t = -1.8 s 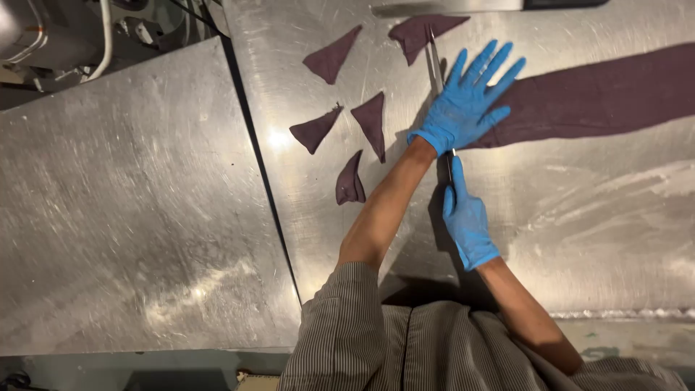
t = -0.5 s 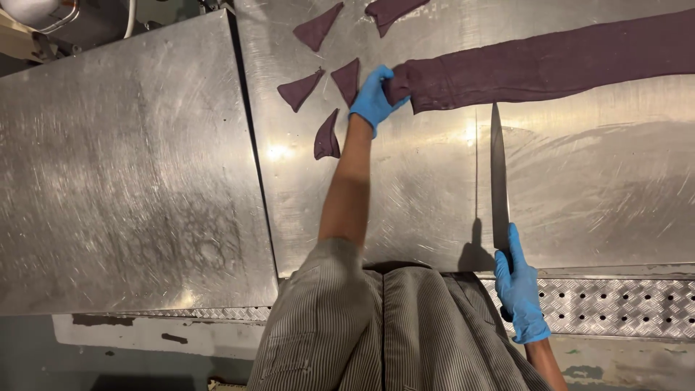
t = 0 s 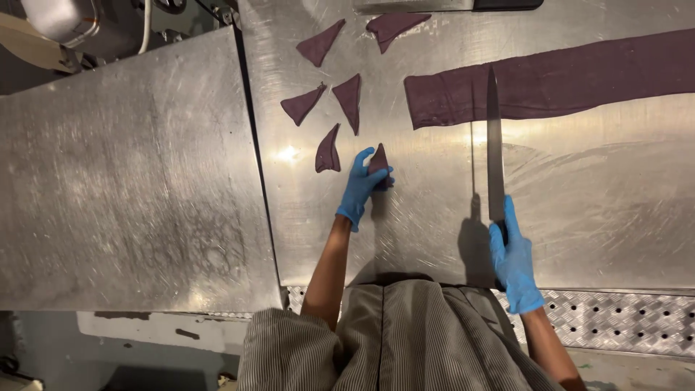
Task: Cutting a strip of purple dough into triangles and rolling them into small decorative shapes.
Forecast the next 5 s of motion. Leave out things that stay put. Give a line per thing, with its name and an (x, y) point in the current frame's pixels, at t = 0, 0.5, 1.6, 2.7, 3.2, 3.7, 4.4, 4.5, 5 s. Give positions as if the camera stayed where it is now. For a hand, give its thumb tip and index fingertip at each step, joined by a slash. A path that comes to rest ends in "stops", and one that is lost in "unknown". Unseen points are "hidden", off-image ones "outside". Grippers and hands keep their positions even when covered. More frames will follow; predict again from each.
large chef's knife: (495, 168) (434, 96) (374, 72) (401, 50) (393, 151) (499, 146) (427, 118) (424, 119) (417, 117)
narrow purple dough triangle: (380, 166) (358, 183) (325, 190) stops
purple dough triangle: hidden hidden hidden (391, 59) (395, 79) (401, 145) (359, 150) stops
left hand: (385, 170)/(375, 154) (353, 183)/(340, 141) (370, 71)/(366, 52) (377, 60)/(376, 51) (387, 89)/(387, 79) (406, 144)/(393, 114) (401, 139)/(400, 132) (397, 139)/(394, 138) (480, 69)/(487, 26)
right hand: (493, 228)/(510, 197) (426, 150)/(447, 118) (357, 134)/(378, 103) (376, 104)/(399, 78) (374, 200)/(397, 177) (484, 198)/(508, 172) (431, 166)/(441, 137) (429, 166)/(439, 138) (420, 166)/(429, 137)

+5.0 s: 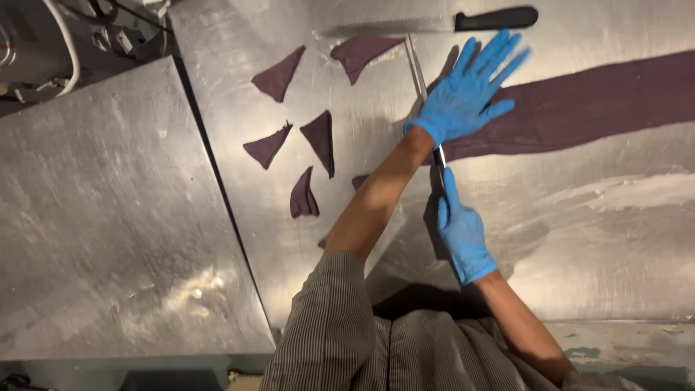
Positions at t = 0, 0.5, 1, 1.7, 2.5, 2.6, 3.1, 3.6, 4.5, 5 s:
large chef's knife: (437, 147) (432, 106) (482, 247) (516, 202) (528, 133) (524, 132) (493, 137) (471, 140) (499, 214) (662, 271)
small purple dough triangle: (426, 152) (426, 152) (424, 136) (443, 254) (390, 301) stops
purple dough triangle with thin tail: hidden hidden hidden hidden hidden hidden hidden (447, 99) (508, 126) (500, 264)
left hand: (519, 99)/(530, 47) (423, 127)/(399, 104) (429, 124)/(421, 122) (426, 234)/(407, 200) (495, 104)/(509, 64) (493, 106)/(506, 65) (523, 94)/(538, 48) (549, 81)/(559, 23) (495, 135)/(493, 120) (493, 280)/(497, 246)
right hand: (443, 202)/(452, 170) (437, 160)/(446, 124) (487, 298)/(497, 267) (512, 257)/(533, 225) (504, 196)/(536, 164) (499, 194)/(531, 162) (467, 191)/(497, 163) (446, 197)/(475, 170) (487, 279)/(512, 244) (612, 325)/(654, 295)

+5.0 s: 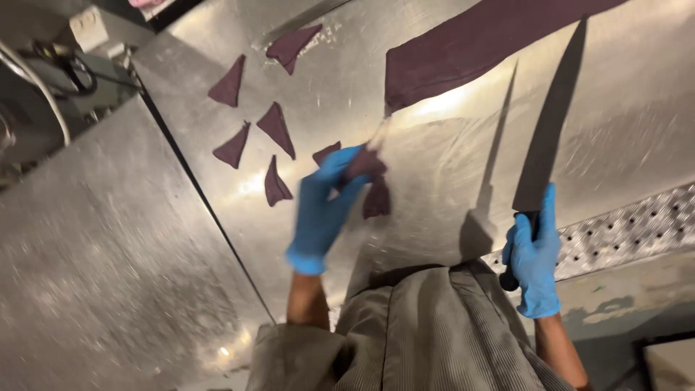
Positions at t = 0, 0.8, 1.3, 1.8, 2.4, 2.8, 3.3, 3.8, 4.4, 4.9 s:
large chef's knife: (543, 157) (438, 153) (367, 134) (368, 130) (373, 130) (413, 174) (474, 214) (441, 150) (418, 123) (419, 119)
purple dough triangle with thin tail: (366, 164) (397, 220) stops
purple dough triangle: hidden hidden hidden hidden hidden (351, 132) (318, 121) (439, 204) stops
left hand: (365, 180)/(357, 148) (367, 201)/(351, 180) (361, 167)/(353, 153) (375, 155)/(364, 143) (365, 117)/(337, 92) (375, 136)/(359, 131) (338, 122)/(341, 112) (395, 210)/(388, 193) (400, 111)/(394, 75) (446, 63)/(434, 31)
right hand: (517, 219)/(546, 183) (451, 202)/(459, 168) (390, 175)/(386, 144) (392, 173)/(387, 143) (388, 162)/(383, 133) (438, 221)/(436, 190) (493, 267)/(495, 237) (446, 201)/(458, 168) (420, 176)/(433, 142) (410, 170)/(426, 138)

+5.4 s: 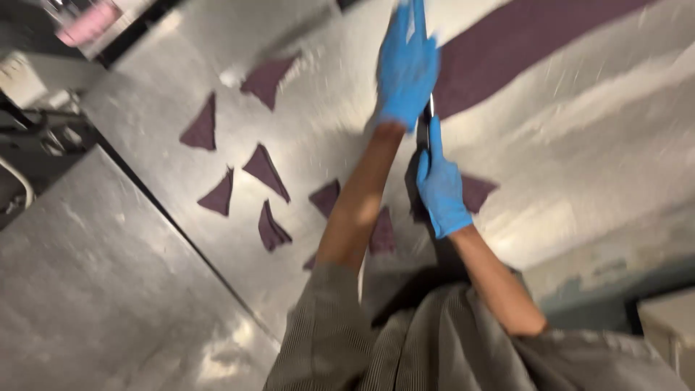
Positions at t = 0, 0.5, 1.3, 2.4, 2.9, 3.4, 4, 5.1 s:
large chef's knife: (431, 100) (448, 131) (463, 109) (434, 114) (438, 114) (543, 189) (529, 154) (466, 100)
wide purple dough triangle: hidden (432, 75) (350, 151) stops
tall purple dough triangle: hidden hidden hidden (436, 140) (436, 140) (426, 113) (380, 127) (397, 127)
left hand: (433, 48)/(424, 25) (430, 72)/(421, 60) (442, 149)/(426, 117) (470, 74)/(473, 26) (422, 118)/(400, 116) (410, 106)/(408, 108) (389, 137)/(363, 131) (436, 91)/(423, 57)
right hand: (425, 154)/(439, 120) (447, 194)/(463, 157) (490, 164)/(491, 128) (457, 162)/(453, 129) (464, 160)/(457, 127) (567, 241)/(569, 205) (547, 210)/(555, 171) (470, 161)/(484, 121)

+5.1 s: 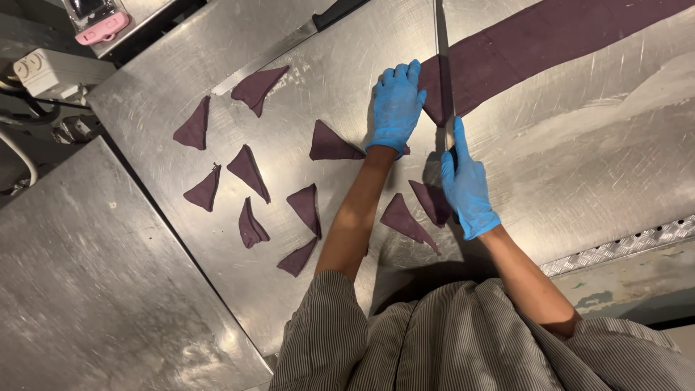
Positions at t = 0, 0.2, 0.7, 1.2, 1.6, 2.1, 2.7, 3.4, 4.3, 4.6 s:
large chef's knife: (446, 98) (446, 97) (444, 104) (438, 45) (464, 146) (586, 144) (512, 136) (595, 104) (512, 100) (517, 95)
large purple dough triangle: hidden hidden (412, 82) (429, 84) (442, 85) (478, 104) (483, 111) (454, 69) (420, 54) (420, 54)
left hand: (423, 92)/(414, 60) (424, 92)/(414, 62) (500, 56)/(508, 10) (424, 83)/(415, 52) (440, 81)/(436, 69) (478, 111)/(472, 96) (490, 117)/(480, 110) (461, 59)/(454, 37) (467, 137)/(474, 129) (532, 107)/(514, 86)
right hand: (446, 155)/(461, 118) (443, 157)/(459, 119) (437, 156)/(453, 122) (435, 111)/(451, 72) (468, 207)/(483, 174) (570, 210)/(598, 176) (524, 190)/(533, 153) (586, 168)/(610, 131) (538, 150)/(539, 112) (537, 149)/(540, 110)

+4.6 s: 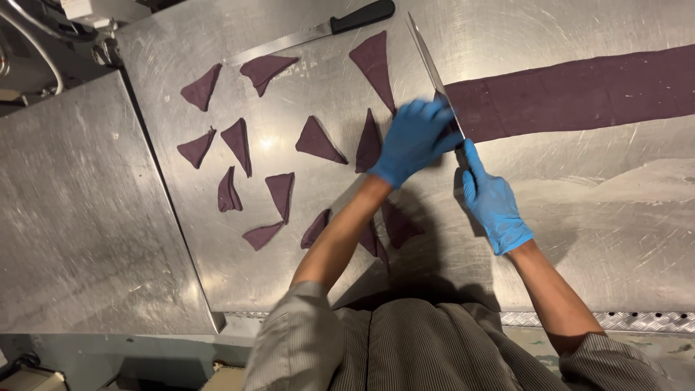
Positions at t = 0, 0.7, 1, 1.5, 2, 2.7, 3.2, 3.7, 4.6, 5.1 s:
large chef's knife: (456, 119) (445, 63) (467, 132) (521, 216) (544, 210) (551, 210) (682, 321) (684, 330) (511, 133) (493, 115)
purple dough triangle: hidden (444, 100) (446, 101) (438, 96) (432, 103) (451, 101) outside hidden hidden hidden
left hand: (464, 134)/(452, 111) (449, 116)/(423, 92) (448, 118)/(433, 114) (444, 102)/(430, 101) (428, 98)/(425, 98) (448, 119)/(443, 82) outside unknown
right hand: (465, 174)/(474, 138) (454, 116)/(463, 77) (479, 184)/(487, 150) (517, 272)/(535, 242) (535, 267)/(558, 236) (539, 265)/(566, 237) (616, 345)/(659, 342) (633, 355)/(669, 352) (511, 189)/(535, 151) (475, 174)/(504, 141)

